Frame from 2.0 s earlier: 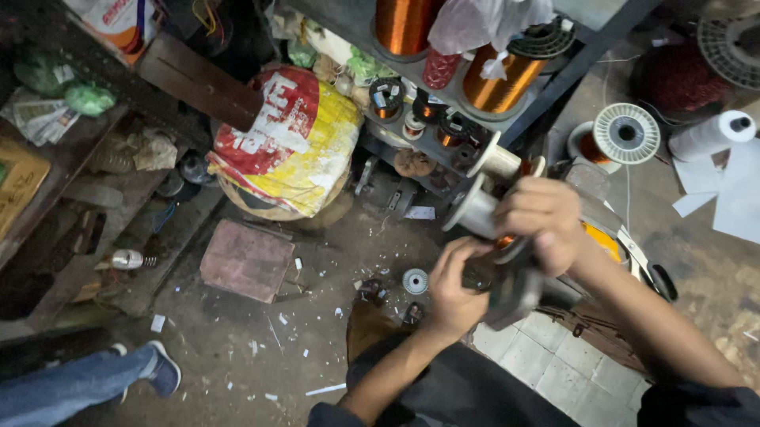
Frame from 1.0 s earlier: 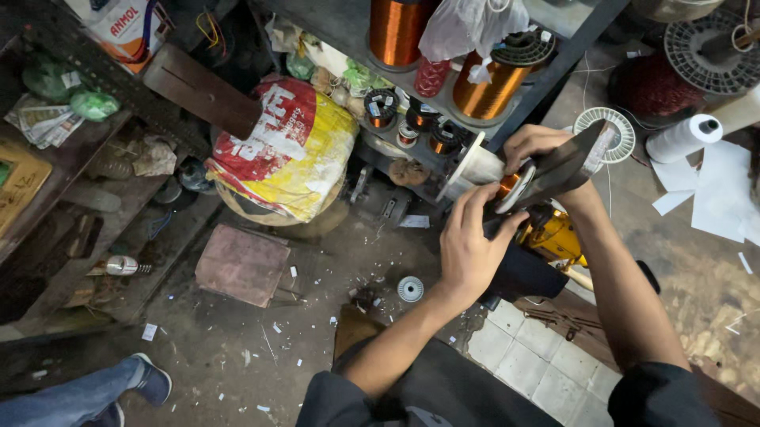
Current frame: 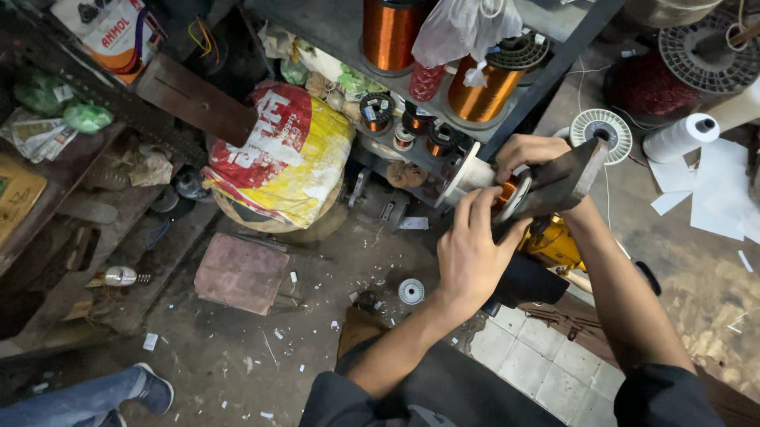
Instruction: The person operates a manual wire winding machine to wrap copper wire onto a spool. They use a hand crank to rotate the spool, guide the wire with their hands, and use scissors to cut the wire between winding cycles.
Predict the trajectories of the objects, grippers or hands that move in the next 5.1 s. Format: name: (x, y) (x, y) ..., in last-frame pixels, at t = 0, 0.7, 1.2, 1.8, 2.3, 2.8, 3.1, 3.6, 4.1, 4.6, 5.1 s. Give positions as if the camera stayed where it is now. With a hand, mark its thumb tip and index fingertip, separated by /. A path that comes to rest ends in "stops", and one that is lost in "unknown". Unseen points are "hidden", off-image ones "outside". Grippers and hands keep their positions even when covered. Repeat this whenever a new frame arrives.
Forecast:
winding arm with two white bobbins and copper coil: (515, 193) (516, 189) (493, 187) (490, 196) (507, 177) (492, 183) (492, 185) (496, 184) (491, 199) (489, 224) (494, 190)
yellow crank with wooden handle: (572, 276) (572, 276) (572, 276) (572, 276) (572, 276) (568, 262) (567, 267) (578, 275) (601, 280) (608, 236) (576, 267)
left hand: (527, 222)/(495, 187) (520, 218)/(502, 190) (428, 233)/(433, 218) (427, 265)/(434, 265) (431, 256)/(435, 265) (426, 260)/(430, 268) (425, 265)/(426, 272) (416, 274)/(417, 281) (417, 275)/(416, 283) (414, 281)/(413, 292) (408, 295)/(407, 304)
right hand: (504, 204)/(508, 178) (504, 182)/(513, 169) (452, 278)/(467, 264) (447, 283)/(460, 265) (531, 235)/(511, 217) (561, 287)/(570, 270) (559, 284)/(567, 284) (580, 290)/(581, 298) (642, 284)/(636, 307) (639, 223)/(635, 233) (578, 280)/(580, 283)

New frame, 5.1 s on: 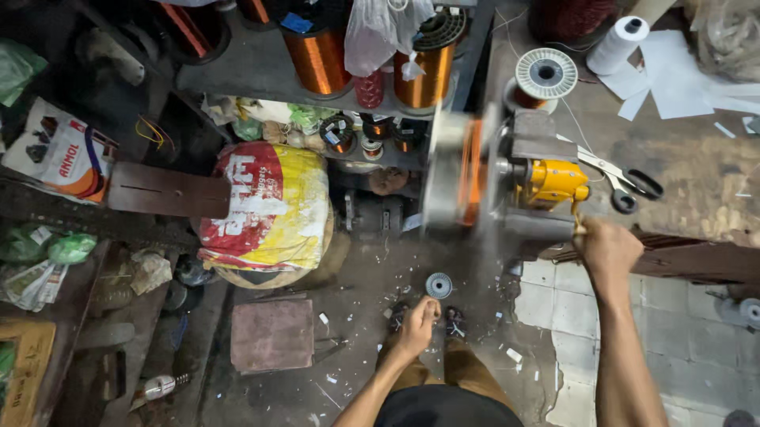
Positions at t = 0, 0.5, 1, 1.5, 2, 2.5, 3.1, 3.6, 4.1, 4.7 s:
winding arm with two white bobbins and copper coil: (473, 171) (471, 187) (470, 153) (468, 178) (472, 143) (483, 161) (472, 159) (472, 172) (472, 165) (471, 153)
yellow crank with wooden handle: (577, 215) (613, 192) (576, 202) (611, 179) (575, 206) (609, 164) (606, 215) (581, 199) (616, 202) (577, 206)
right hand: (584, 224)/(588, 225) (651, 168)/(647, 182) (580, 212)/(583, 208) (648, 171)/(640, 170) (582, 215)/(585, 214) (632, 146)/(626, 142) (648, 208)/(640, 226) (580, 195)/(584, 195) (665, 180)/(649, 200) (581, 214)/(584, 216)

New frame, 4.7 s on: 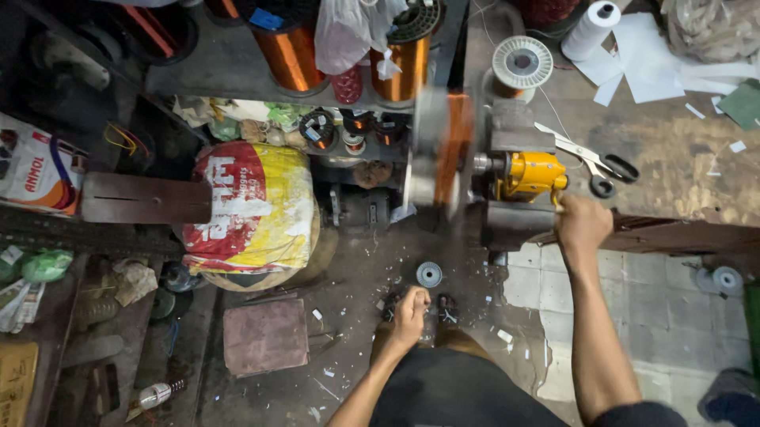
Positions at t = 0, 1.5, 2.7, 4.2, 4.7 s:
winding arm with two white bobbins and copper coil: (452, 151) (450, 164) (453, 174) (452, 167) (451, 140)
yellow crank with wooden handle: (557, 198) (580, 207) (586, 199) (576, 151) (557, 197)
right hand: (561, 205)/(564, 207) (622, 193)/(620, 222) (631, 187)/(625, 209) (598, 130)/(592, 128) (567, 211)/(566, 205)

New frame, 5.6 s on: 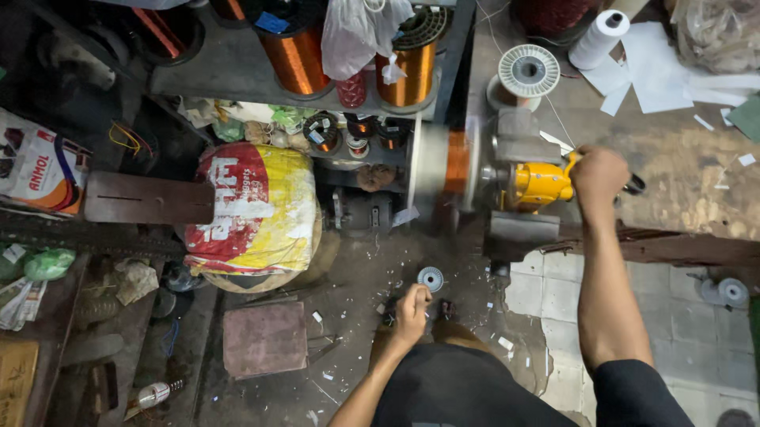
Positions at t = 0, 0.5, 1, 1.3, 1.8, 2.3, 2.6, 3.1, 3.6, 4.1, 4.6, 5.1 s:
winding arm with two white bobbins and copper coil: (457, 164) (454, 156) (462, 189) (453, 164) (453, 163) (460, 189) (459, 164) (459, 187) (459, 158) (462, 184) (460, 178) (458, 177)
yellow crank with wooden handle: (571, 166) (567, 217) (599, 186) (573, 164) (570, 208) (587, 174) (567, 194) (597, 183) (568, 215) (589, 170) (567, 229) (594, 174)
right hand: (578, 159)/(578, 152) (587, 220)/(587, 237) (638, 160)/(627, 174) (584, 152)/(582, 149) (590, 217)/(593, 232) (606, 154)/(603, 148) (570, 206)/(574, 201) (631, 165)/(628, 158) (579, 225)/(579, 228) (611, 154)/(608, 149) (584, 238)/(581, 245) (618, 161)/(618, 151)

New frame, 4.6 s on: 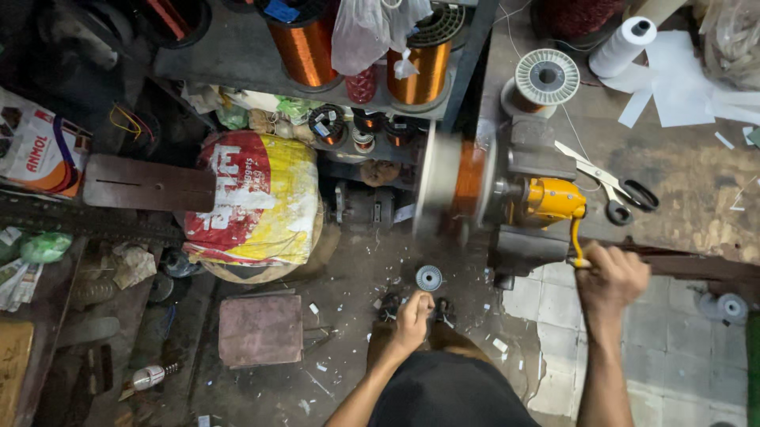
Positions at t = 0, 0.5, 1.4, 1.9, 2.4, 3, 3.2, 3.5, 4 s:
winding arm with two white bobbins and copper coil: (469, 178) (467, 176) (471, 174) (464, 167) (462, 183) (468, 169) (465, 174) (461, 166) (451, 178)
yellow crank with wooden handle: (576, 240) (609, 184) (608, 231) (584, 177) (568, 228) (602, 222) (604, 201) (595, 178) (571, 181)
left hand: (427, 296)/(430, 302) (426, 295)/(430, 299) (426, 292)/(430, 300) (426, 291)/(429, 296) (427, 288)/(430, 295) (428, 285)/(432, 290) (428, 282)/(431, 287) (430, 277)/(433, 284) (427, 275)/(431, 281)
right hand: (592, 251)/(589, 258) (636, 172)/(637, 162) (645, 224)/(636, 236) (593, 167)/(597, 164) (572, 237)/(572, 238) (643, 215)/(642, 238) (648, 185)/(645, 204) (625, 146)/(631, 155) (579, 174)/(585, 170)

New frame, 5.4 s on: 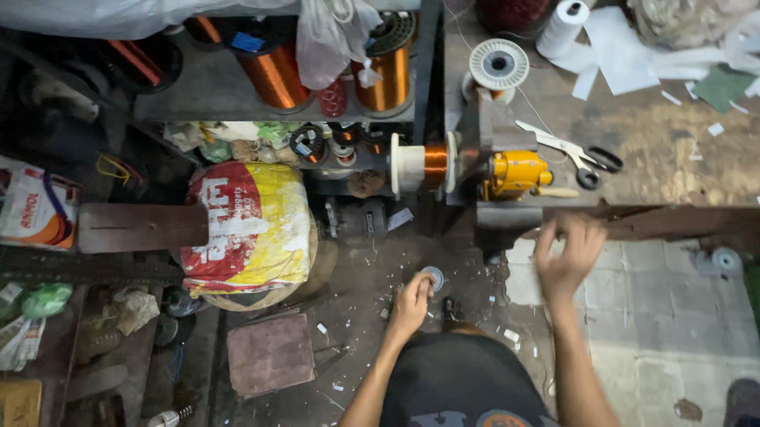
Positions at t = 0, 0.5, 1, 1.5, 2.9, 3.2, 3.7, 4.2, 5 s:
winding arm with two white bobbins and copper coil: (437, 165) (437, 165) (451, 166) (435, 177) (440, 188) (449, 186) (445, 177) (446, 176) (451, 172)
thin white thread: (534, 113) (534, 113) (534, 113) (534, 113) (550, 117) (602, 97) (468, 139) (475, 148) (475, 156)
left hand: (426, 280)/(433, 279) (394, 208)/(391, 193) (427, 192)/(427, 187) (433, 208)/(426, 201) (436, 224)/(431, 220) (442, 220)/(441, 215) (437, 213)/(432, 208) (439, 221)/(432, 213) (431, 204)/(431, 191)
right hand: (551, 227)/(557, 223) (444, 254)/(438, 244) (437, 280)/(433, 274) (564, 266)/(555, 254) (570, 140)/(570, 138) (617, 113)/(622, 113) (453, 208)/(450, 194) (448, 202)/(445, 189) (445, 203)/(447, 194)

